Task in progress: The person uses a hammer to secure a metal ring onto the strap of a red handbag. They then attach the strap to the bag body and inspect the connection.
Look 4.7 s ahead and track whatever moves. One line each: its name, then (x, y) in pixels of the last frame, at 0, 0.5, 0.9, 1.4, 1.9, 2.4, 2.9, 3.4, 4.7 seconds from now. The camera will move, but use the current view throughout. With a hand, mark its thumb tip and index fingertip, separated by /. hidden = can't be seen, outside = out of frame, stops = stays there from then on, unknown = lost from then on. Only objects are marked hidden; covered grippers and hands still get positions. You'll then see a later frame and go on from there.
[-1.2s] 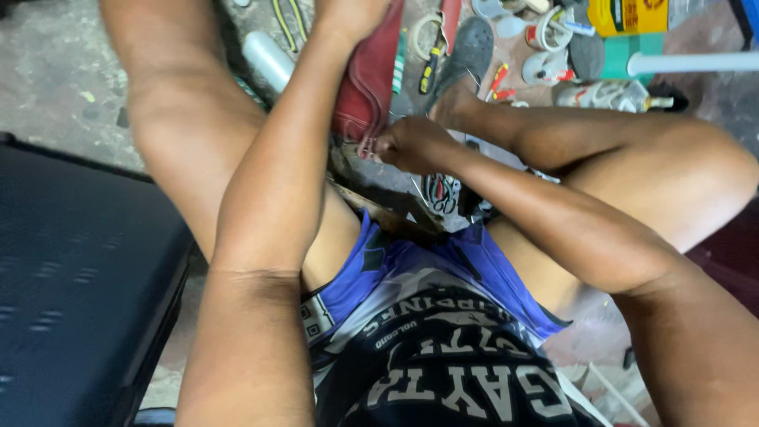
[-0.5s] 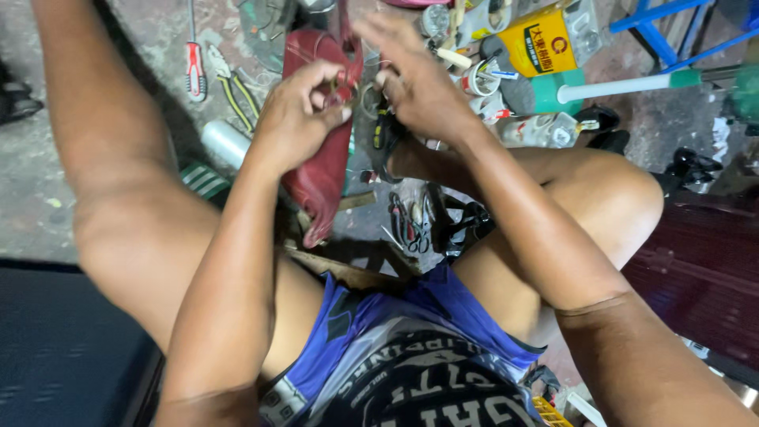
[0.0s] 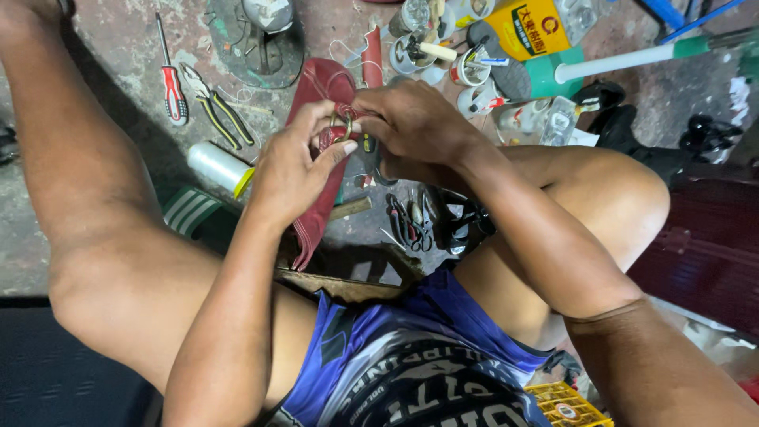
red leather handbag with strap and metal ring: (320, 160) (346, 157) (349, 151) (347, 151) (344, 157) (352, 158) (353, 154) (350, 150) (329, 149)
left hand: (358, 138)/(336, 94) (362, 147)/(348, 111) (363, 162)/(347, 121) (351, 162)/(350, 119) (348, 161)/(343, 124) (371, 163)/(367, 113) (364, 159)/(358, 142) (349, 143)/(340, 142) (313, 107)/(324, 122)
right hand: (358, 125)/(366, 119) (369, 115)/(361, 101) (378, 123)/(380, 117) (383, 139)/(378, 123) (376, 142)/(368, 118) (377, 133)/(383, 129) (367, 146)/(381, 136) (368, 130)/(384, 129) (336, 130)/(329, 123)

